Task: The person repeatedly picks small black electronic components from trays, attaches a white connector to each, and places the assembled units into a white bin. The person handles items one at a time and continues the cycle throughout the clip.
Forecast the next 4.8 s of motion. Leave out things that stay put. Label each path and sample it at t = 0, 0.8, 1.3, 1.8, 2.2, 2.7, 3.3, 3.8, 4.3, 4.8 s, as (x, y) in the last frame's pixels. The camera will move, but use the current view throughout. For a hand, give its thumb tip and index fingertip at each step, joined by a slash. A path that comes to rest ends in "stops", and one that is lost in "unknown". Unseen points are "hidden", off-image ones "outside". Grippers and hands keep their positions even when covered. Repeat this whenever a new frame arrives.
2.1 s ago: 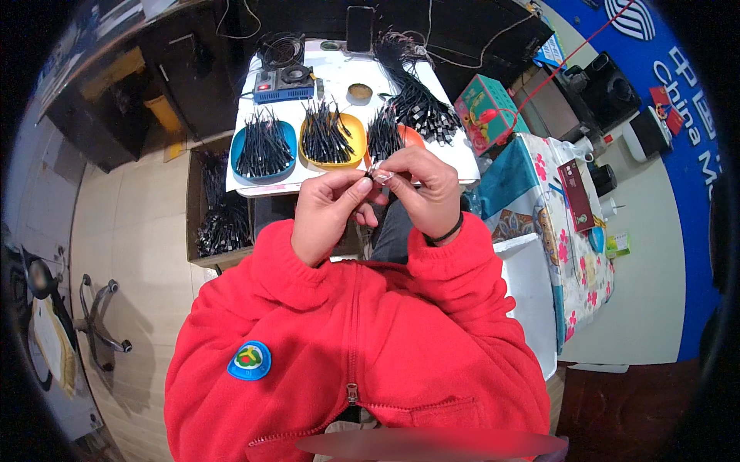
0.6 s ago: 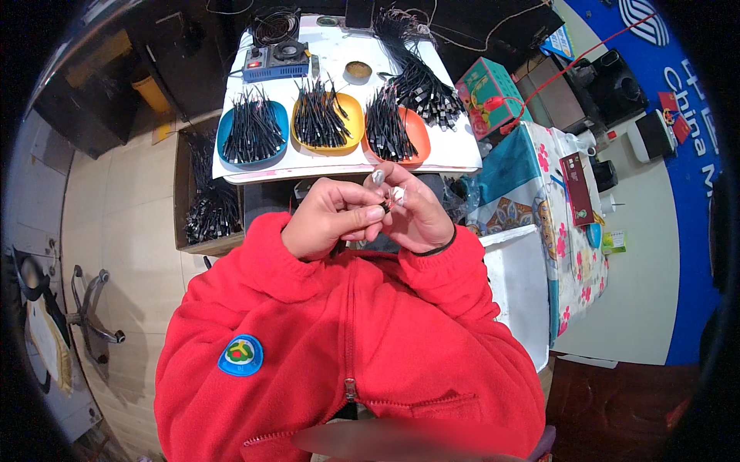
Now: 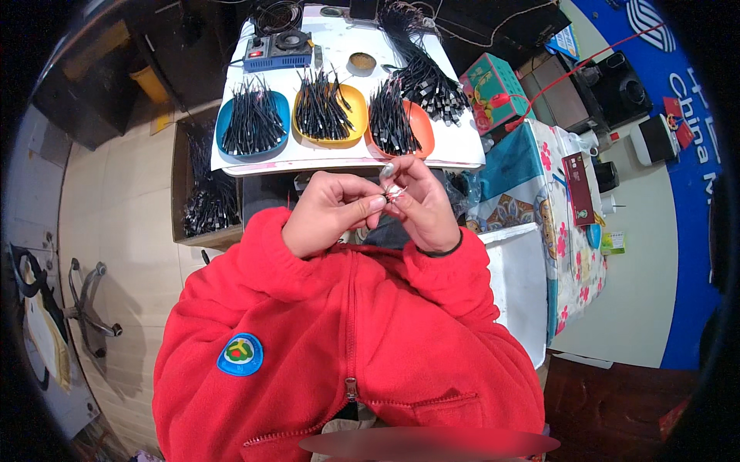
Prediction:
black cable bunch with stripped wire ends: (383, 199) (388, 216) (392, 212) (394, 214) (393, 217) (388, 230) (382, 226) (387, 229) (389, 230) (384, 239)
left hand: (381, 201)/(389, 206) (381, 216)/(386, 225) (380, 219)/(385, 210) (381, 224)/(387, 213) (382, 222)/(388, 217) (381, 230)/(389, 231) (371, 227)/(381, 226) (369, 230)/(383, 222) (380, 231)/(388, 230) (372, 236)/(383, 249)
right hand: (395, 186)/(390, 169) (410, 220)/(408, 203) (402, 217)/(401, 215) (405, 219)/(405, 215) (405, 227)/(409, 211) (400, 234)/(405, 223) (401, 230)/(401, 215) (400, 226)/(396, 227) (402, 233)/(402, 225) (400, 241)/(404, 233)

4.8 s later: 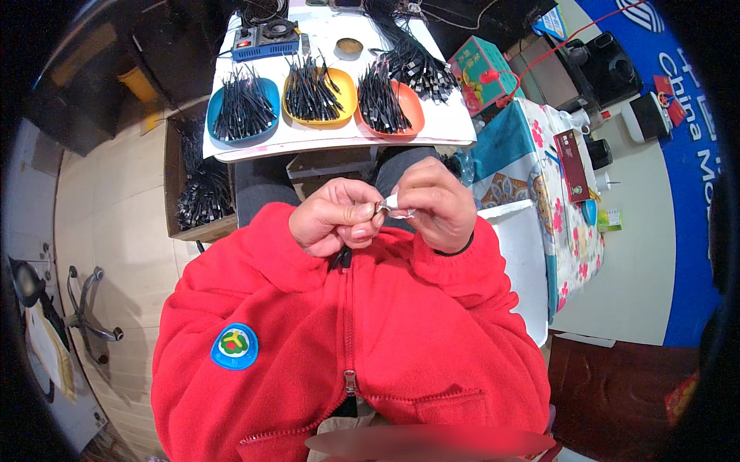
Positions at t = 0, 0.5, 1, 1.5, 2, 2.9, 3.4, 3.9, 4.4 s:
black cable bunch with stripped wire ends: (378, 209) (381, 208) (373, 181) (304, 117) (308, 126) (293, 125) (272, 142) (273, 140) (287, 129)
left hand: (366, 207)/(378, 219) (372, 211)/(383, 206) (365, 184)/(377, 178) (361, 23)/(360, 21) (343, 50)/(343, 48) (301, 33)/(299, 30) (257, 36)/(257, 32) (258, 35)/(257, 34) (274, 16)/(272, 15)
right hand: (395, 211)/(398, 201) (391, 209)/(395, 200) (382, 179)/(382, 172) (318, 145)/(285, 176) (318, 145)/(288, 160) (310, 158)/(286, 175) (295, 157)/(265, 173) (295, 154)/(263, 166) (303, 170)/(282, 184)

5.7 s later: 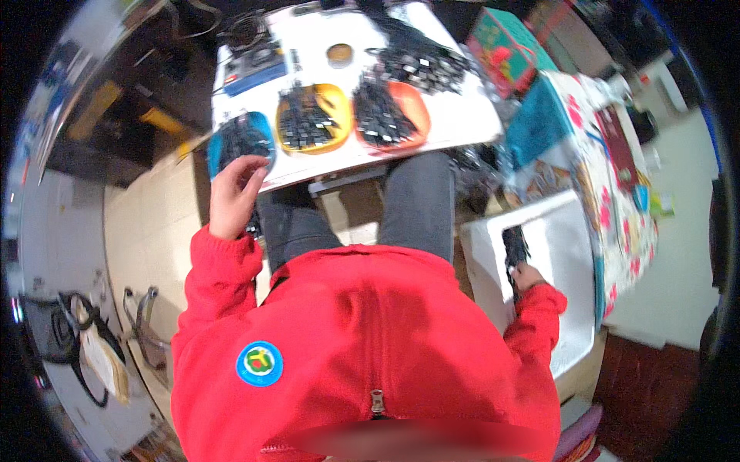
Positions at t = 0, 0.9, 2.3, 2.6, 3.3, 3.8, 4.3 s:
black cable bunch with stripped wire ends: hidden hidden (330, 181) (329, 185) (323, 197) (327, 207) (336, 197)
left hand: (260, 170)/(263, 161) (221, 126)/(218, 133) (320, 182)/(333, 178) (322, 184)/(336, 185) (312, 199)/(330, 201) (318, 210)/(330, 219) (328, 206)/(341, 196)
right hand: (515, 269)/(518, 272) (315, 113)/(327, 110) (341, 182)/(346, 174) (341, 185)/(344, 181) (335, 197)/(335, 187) (335, 204)/(333, 189) (346, 189)/(340, 180)

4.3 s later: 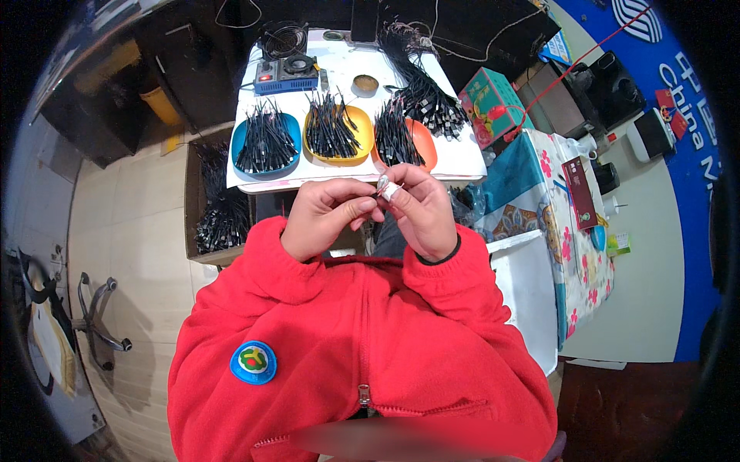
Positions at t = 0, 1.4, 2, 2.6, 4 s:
black cable bunch with stripped wire ends: (377, 195) (373, 200) (385, 191) (380, 196) (365, 148)
left hand: (368, 202)/(379, 196) (367, 175)/(378, 170) (378, 192)/(388, 185) (376, 202)/(384, 207) (367, 112)/(379, 112)
right hand: (390, 188)/(383, 181) (384, 205)/(381, 203) (401, 192)/(401, 183) (392, 185)/(379, 188) (389, 232)/(398, 228)

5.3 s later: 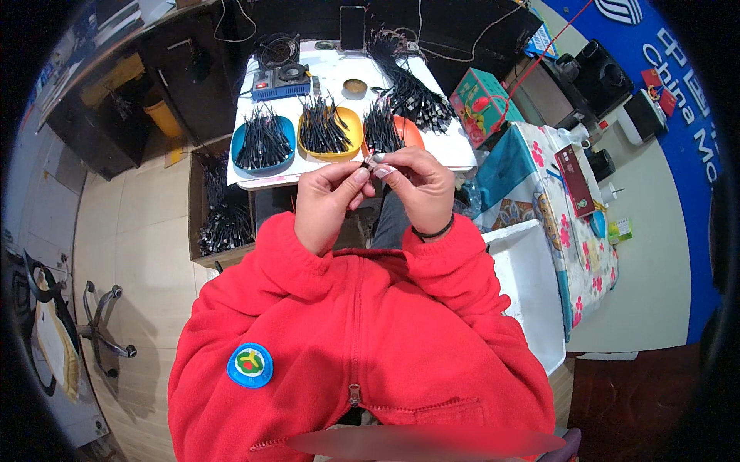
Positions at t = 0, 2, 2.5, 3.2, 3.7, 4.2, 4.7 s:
black cable bunch with stripped wire ends: (368, 169) (378, 198) (382, 204) (383, 200) (372, 202) (384, 215) (386, 209)
left hand: (362, 172)/(374, 168) (372, 200)/(381, 205) (378, 207)/(385, 210) (378, 206)/(384, 212) (368, 202)/(371, 211) (379, 217)/(381, 225) (380, 216)/(378, 213)
right hand: (382, 171)/(382, 161) (386, 192)/(379, 171) (389, 197)/(385, 167) (411, 173)/(399, 175) (430, 181)/(427, 180) (397, 216)/(400, 203) (399, 208)/(393, 205)

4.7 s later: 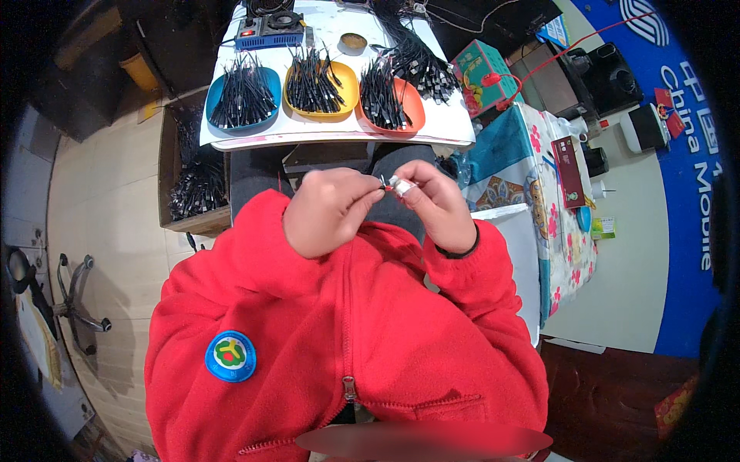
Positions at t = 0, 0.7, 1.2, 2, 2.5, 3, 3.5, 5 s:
black cable bunch with stripped wire ends: (385, 186) (388, 191) (387, 189) (375, 204) (380, 214) (380, 206) (387, 223) (375, 185)
left hand: (378, 195)/(376, 190) (382, 197)/(381, 193) (381, 196)/(380, 193) (365, 203)/(376, 200) (367, 210)/(380, 208) (372, 206)/(381, 206) (378, 218)/(385, 212) (365, 185)/(376, 182)
right hand: (400, 187)/(393, 181) (405, 192)/(400, 182) (391, 190)/(401, 180) (427, 174)/(436, 162) (393, 212)/(399, 206) (397, 213)/(400, 198) (398, 225)/(392, 223) (384, 191)/(390, 178)

